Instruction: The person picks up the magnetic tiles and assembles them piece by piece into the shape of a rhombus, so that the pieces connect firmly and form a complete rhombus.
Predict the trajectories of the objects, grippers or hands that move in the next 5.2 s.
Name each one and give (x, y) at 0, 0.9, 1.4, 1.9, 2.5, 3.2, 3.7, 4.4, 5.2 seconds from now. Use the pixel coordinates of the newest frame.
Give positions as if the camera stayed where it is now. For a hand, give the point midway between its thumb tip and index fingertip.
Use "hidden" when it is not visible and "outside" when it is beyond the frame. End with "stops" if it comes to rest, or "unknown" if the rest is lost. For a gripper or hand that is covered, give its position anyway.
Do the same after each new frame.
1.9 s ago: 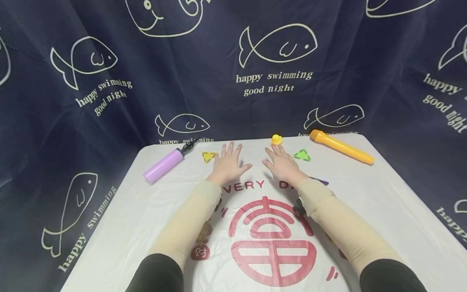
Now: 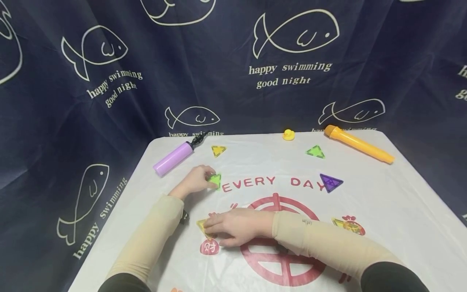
green triangular magnetic tile: (216, 181) (217, 180) (216, 180) (216, 179) (218, 181) (231, 179) (239, 176) (246, 171) (252, 168)
yellow triangular magnetic tile: (207, 226) (233, 207) (256, 189) (264, 178) (263, 177) (262, 178) (261, 178) (260, 178) (257, 177)
left hand: (220, 180) (222, 183) (222, 183) (222, 182) (222, 182) (231, 178) (239, 175) (245, 170) (254, 168)
right hand: (216, 238) (243, 224) (262, 206) (267, 194) (266, 190) (268, 178) (269, 179) (268, 179) (265, 178)

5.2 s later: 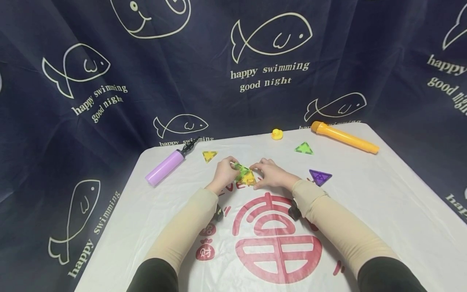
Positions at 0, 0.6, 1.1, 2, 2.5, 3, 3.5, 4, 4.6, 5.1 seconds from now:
yellow triangular magnetic tile: (209, 155) (209, 155) (209, 155) (209, 155) (209, 154) (209, 157) (217, 171) (225, 178) (229, 178) (235, 178)
left hand: (244, 169) (248, 170) (239, 170) (209, 157) (210, 155) (210, 159) (216, 173) (226, 180) (235, 180) (239, 179)

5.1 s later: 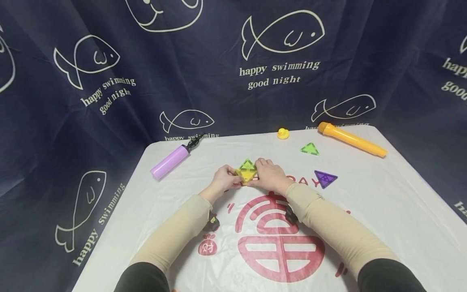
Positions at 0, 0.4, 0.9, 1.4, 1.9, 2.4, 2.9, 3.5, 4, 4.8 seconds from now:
green triangular magnetic tile: (248, 165) (248, 165) (249, 167) (250, 167) (249, 167) (235, 169) (223, 171) stops
yellow triangular magnetic tile: (248, 174) (249, 174) (249, 176) (249, 175) (248, 175) (235, 178) (225, 180) stops
yellow triangular magnetic tile: (239, 175) (242, 173) (244, 171) (244, 171) (243, 170) (229, 172) (219, 175) stops
purple triangular magnetic tile: (325, 178) (325, 178) (325, 178) (325, 178) (325, 178) (325, 178) (328, 177) (319, 176) (285, 175) (275, 176)
left hand: (243, 177) (246, 176) (247, 176) (247, 168) (249, 171) (236, 175) (225, 178) (224, 178) (224, 177) (217, 188)
right hand: (256, 175) (256, 175) (256, 176) (260, 174) (271, 173) (288, 173) (310, 183) (311, 187) (280, 188) (275, 187)

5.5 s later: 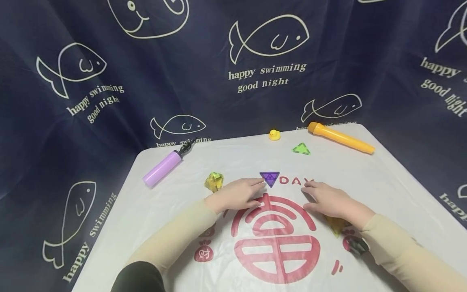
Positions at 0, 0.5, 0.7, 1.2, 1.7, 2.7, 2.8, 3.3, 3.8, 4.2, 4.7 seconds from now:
yellow triangular magnetic tile: (336, 224) (333, 222) (333, 220) (330, 217) (312, 197) (290, 174) (290, 173) (287, 167) (275, 167) (269, 168) (269, 169)
right hand: (307, 200) (323, 213) (329, 219) (329, 221) (312, 200) (294, 177) (293, 175) (291, 167) (284, 165) (278, 167) (277, 172)

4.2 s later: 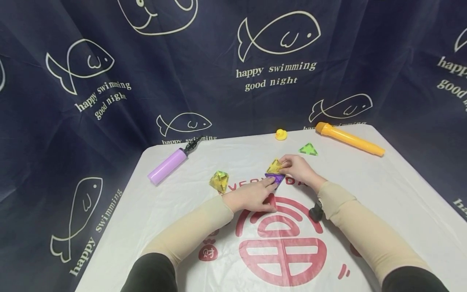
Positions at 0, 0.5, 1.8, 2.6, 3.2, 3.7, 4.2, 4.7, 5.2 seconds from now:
green triangular magnetic tile: (309, 149) (309, 149) (306, 149) (305, 161) (301, 175) (299, 178) (299, 177) (298, 177) (296, 175)
right hand: (284, 168) (284, 172) (304, 154) (305, 167) (301, 185) (301, 184) (304, 179) (302, 176) (297, 178)

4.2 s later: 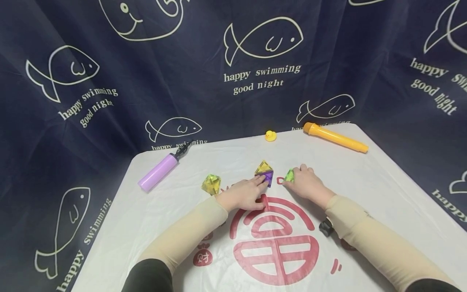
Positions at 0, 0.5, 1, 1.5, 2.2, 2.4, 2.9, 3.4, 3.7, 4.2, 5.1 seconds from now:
green triangular magnetic tile: (212, 178) (212, 178) (212, 178) (212, 178) (212, 178) (212, 178) (212, 178) (212, 178) (212, 178) (214, 178) (244, 175)
yellow triangular magnetic tile: (214, 187) (214, 187) (214, 187) (214, 187) (214, 187) (214, 187) (214, 187) (214, 187) (214, 187) (215, 187) (246, 184)
yellow triangular magnetic tile: (208, 184) (208, 184) (208, 184) (208, 184) (208, 184) (208, 184) (208, 184) (208, 184) (208, 183) (209, 182) (240, 178)
purple triangular magnetic tile: (267, 177) (267, 177) (266, 177) (267, 176) (266, 176) (266, 176) (265, 177) (264, 179) (263, 178) (265, 178) (256, 178)
green triangular magnetic tile: (290, 176) (289, 176) (286, 175) (279, 176) (276, 174) (274, 173) (271, 172) (270, 173) (270, 174) (273, 175) (263, 177)
right hand: (294, 178) (292, 176) (288, 177) (281, 177) (279, 172) (276, 171) (274, 171) (273, 174) (273, 175) (276, 177) (271, 175)

